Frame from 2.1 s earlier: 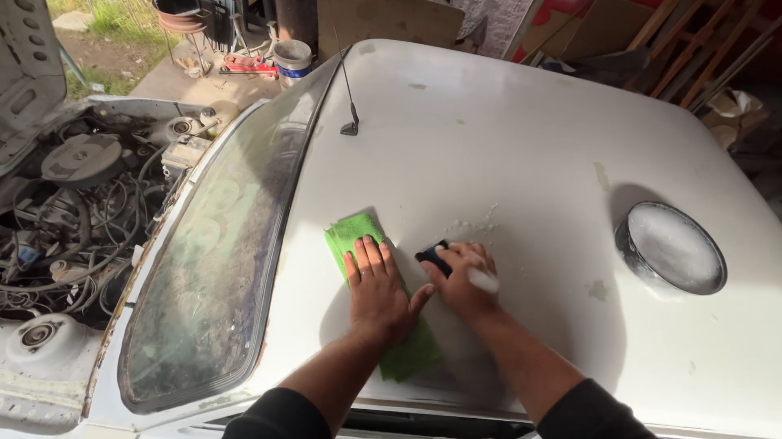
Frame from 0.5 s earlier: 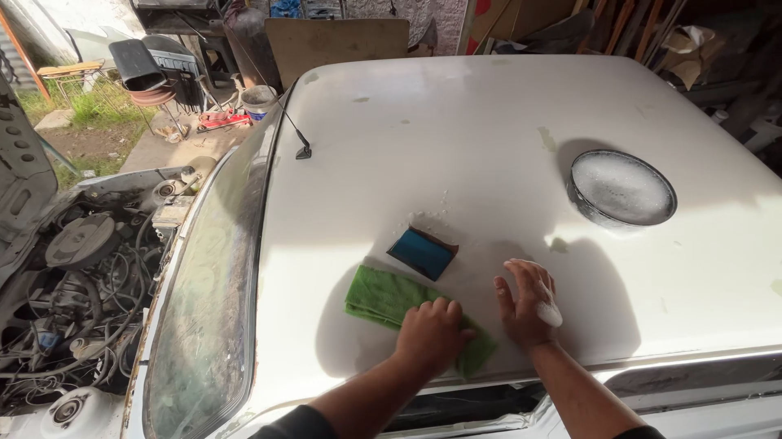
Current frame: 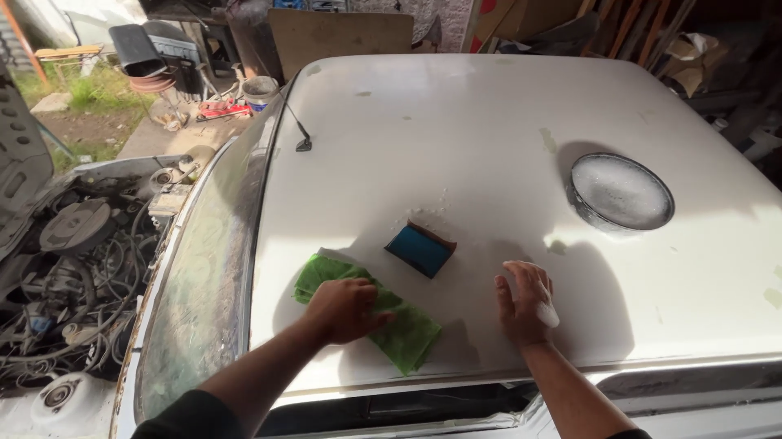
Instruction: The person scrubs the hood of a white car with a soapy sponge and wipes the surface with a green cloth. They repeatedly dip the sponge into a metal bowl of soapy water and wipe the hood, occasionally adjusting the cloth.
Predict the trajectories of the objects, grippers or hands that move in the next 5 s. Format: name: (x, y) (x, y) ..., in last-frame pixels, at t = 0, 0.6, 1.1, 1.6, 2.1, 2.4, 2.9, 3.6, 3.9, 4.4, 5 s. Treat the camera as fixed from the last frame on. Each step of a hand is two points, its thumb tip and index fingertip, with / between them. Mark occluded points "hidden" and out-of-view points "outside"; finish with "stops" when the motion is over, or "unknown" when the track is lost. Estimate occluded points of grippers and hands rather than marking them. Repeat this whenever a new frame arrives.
green microfiber cloth: (367, 310) (381, 281) (381, 294) (359, 292) (358, 297) (361, 299) (364, 294) (378, 293) (384, 297) (386, 291) (384, 291)
blue sponge block wrapped in sandpaper: (420, 249) (420, 249) (420, 249) (405, 255) (609, 198) (609, 192) (652, 164) (402, 250) (402, 261) (412, 234) (403, 242)
left hand: (394, 319)/(363, 310) (421, 309)/(371, 240) (426, 314)/(364, 242) (418, 310)/(366, 239) (418, 307)/(366, 235) (421, 307)/(369, 238) (423, 304)/(371, 235) (423, 305)/(358, 239) (423, 305)/(356, 240) (421, 309)/(357, 242) (423, 314)/(365, 244)
right hand: (499, 277)/(507, 266) (501, 279)/(511, 268) (420, 275)/(439, 231) (409, 274)/(420, 243) (596, 201)/(619, 183) (599, 213)/(609, 191) (655, 183)/(663, 145) (400, 271)/(398, 239) (405, 264)/(410, 250) (402, 253)/(411, 236) (398, 253)/(405, 236)

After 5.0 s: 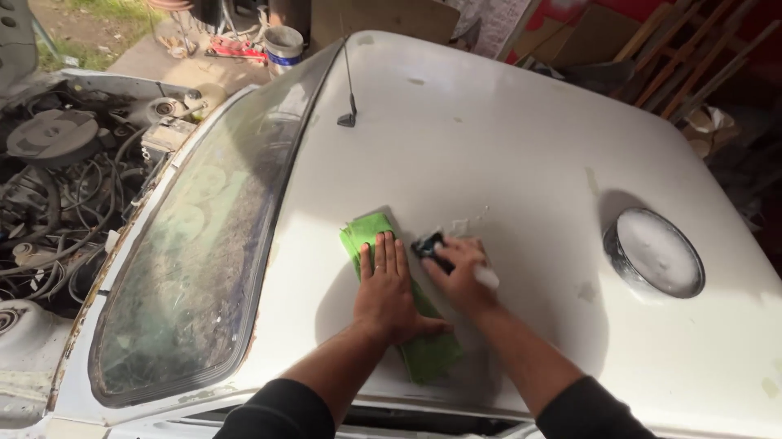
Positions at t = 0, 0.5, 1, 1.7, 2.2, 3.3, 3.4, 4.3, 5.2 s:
left hand: (449, 337)/(400, 247) (447, 327)/(392, 238) (452, 340)/(399, 248) (447, 332)/(400, 243) (448, 325)/(399, 241) (300, 127)/(298, 130) (298, 127)/(296, 129) (300, 134)/(304, 131) (288, 128)/(286, 126)
right hand: (428, 263)/(438, 247) (431, 262)/(444, 246) (438, 263)/(452, 248) (422, 261)/(434, 244) (422, 261)/(436, 247) (466, 331)/(487, 300) stops

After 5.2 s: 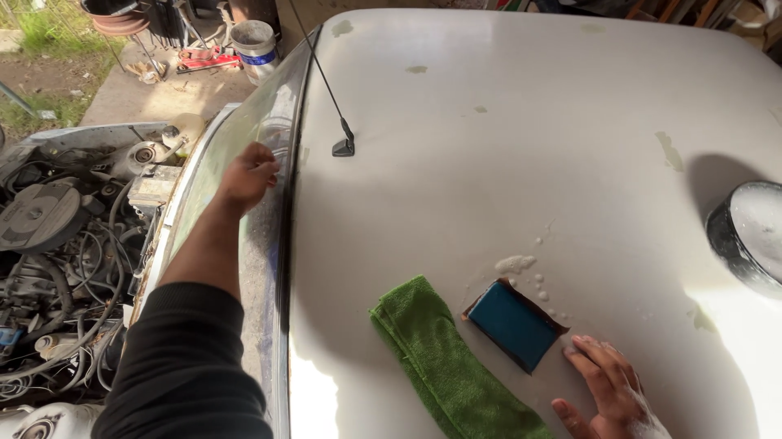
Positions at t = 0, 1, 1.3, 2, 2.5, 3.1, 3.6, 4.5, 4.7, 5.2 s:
left hand: (280, 168)/(278, 166) (213, 137)/(231, 148) (58, 256)/(68, 275) (284, 220)/(291, 215) (277, 221)/(292, 218) (264, 229)/(290, 224) (268, 225)/(291, 221) (271, 216)/(277, 212) (268, 199)/(272, 201) outside

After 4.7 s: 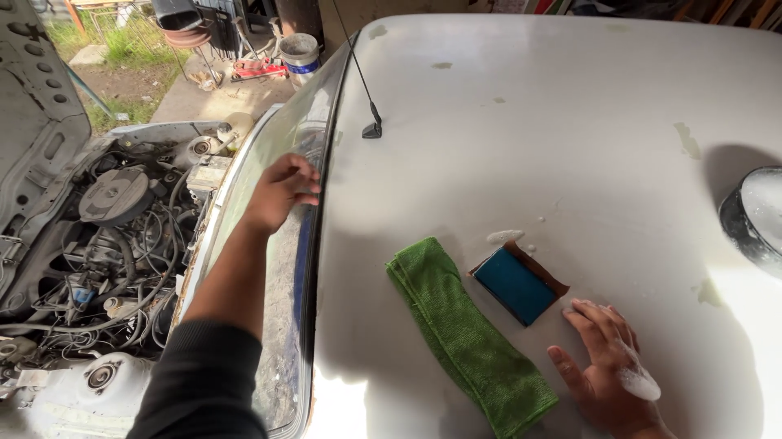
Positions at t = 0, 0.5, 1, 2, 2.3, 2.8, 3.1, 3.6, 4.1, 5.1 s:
green microfiber cloth: (466, 337) (466, 337) (466, 337) (466, 337) (466, 337) (455, 328) (444, 324) (440, 329) (436, 331) (456, 323)
blue sponge block wrapped in sandpaper: (519, 284) (519, 284) (519, 284) (519, 284) (519, 284) (519, 284) (508, 280) outside (781, 233) (499, 280)
left hand: (306, 171)/(309, 172) (58, 275)/(51, 247) (309, 201)/(311, 197) (334, 201)/(330, 188) (460, 341)/(439, 276) (511, 366)/(435, 276) (509, 369)/(435, 269) (508, 369)/(446, 265) (503, 364)/(445, 264) (513, 368)/(439, 270)
right hand: (555, 350)/(570, 312) (555, 346)/(571, 310) (555, 347)/(570, 312) (558, 351)/(573, 317) (557, 351)/(576, 315) (525, 341)/(573, 278) (508, 310)/(528, 270) (780, 201)/outside (762, 233)/outside (500, 303)/(501, 270)

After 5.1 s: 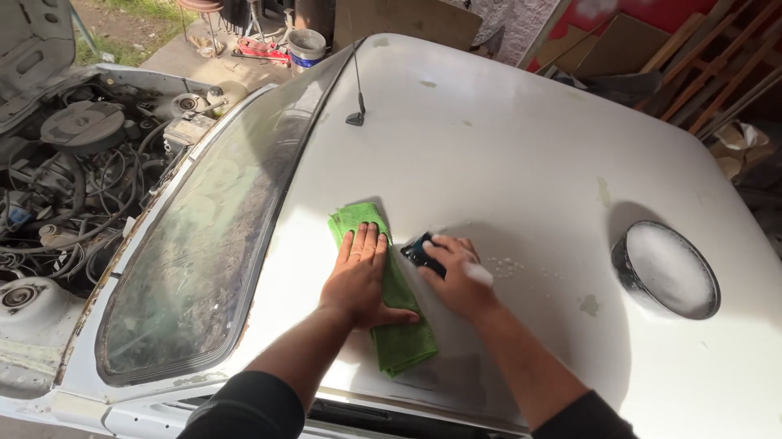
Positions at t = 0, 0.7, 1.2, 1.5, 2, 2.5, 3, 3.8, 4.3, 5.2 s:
green microfiber cloth: (382, 288) (383, 286) (384, 287) (381, 285) (383, 290) (398, 298) (387, 298) stops
blue sponge block wrapped in sandpaper: (425, 255) (441, 245) (440, 248) (445, 241) (452, 245) (445, 243) (452, 238) (436, 244) (448, 237) (414, 268)
left hand: (417, 321)/(377, 233) (416, 319)/(376, 233) (419, 321)/(379, 233) (418, 318)/(377, 231) (418, 323)/(377, 234) (447, 332)/(386, 250) (434, 333)/(376, 248) (432, 330)/(376, 248) (435, 330)/(376, 245) (435, 323)/(378, 242)
right hand: (421, 274)/(428, 248) (436, 258)/(447, 240) (435, 261)/(447, 245) (439, 252)/(451, 239) (442, 256)/(456, 245) (437, 252)/(450, 240) (439, 255)/(451, 241) (427, 256)/(440, 247) (439, 248)/(452, 238) (409, 285)/(417, 267)

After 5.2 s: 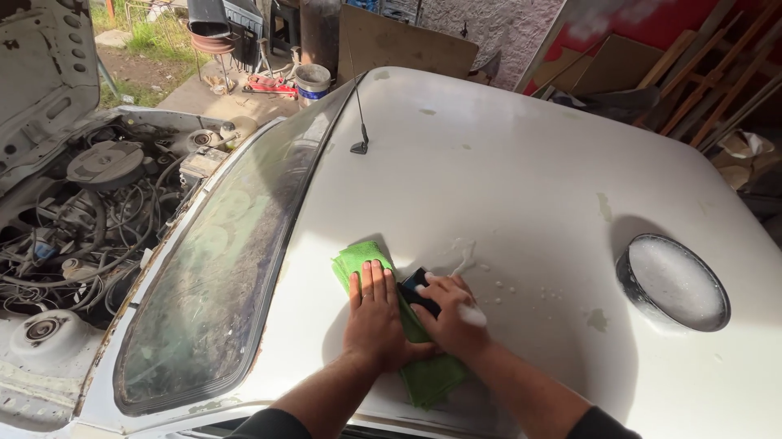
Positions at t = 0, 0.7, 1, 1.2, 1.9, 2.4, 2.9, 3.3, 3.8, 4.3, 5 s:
green microfiber cloth: (400, 323) (399, 326) (399, 323) (398, 322) (395, 322) (400, 322) (401, 320) (399, 315) (405, 288) (438, 330) (411, 339)
blue sponge block wrapped in sandpaper: (420, 291) (449, 269) (431, 279) (446, 266) (429, 282) (426, 284) (422, 285) (453, 254) (476, 267) stops
left hand: (443, 346)/(384, 267) (441, 350)/(382, 270) (442, 347)/(382, 267) (442, 353)/(382, 271) (441, 348)/(381, 268) (443, 347)/(384, 265) (443, 347)/(383, 267) (443, 349)/(384, 268) (446, 321)/(396, 240) (480, 366)/(434, 275) (456, 359)/(396, 295)
right hand: (416, 308)/(423, 290) (440, 279)/(452, 269) (426, 295)/(435, 280) (439, 277)/(451, 265) (425, 299)/(435, 282) (423, 301)/(433, 283) (419, 300)/(427, 286) (444, 266)/(458, 255) (586, 354)/(611, 338) (572, 346)/(599, 333) (568, 347)/(593, 339)

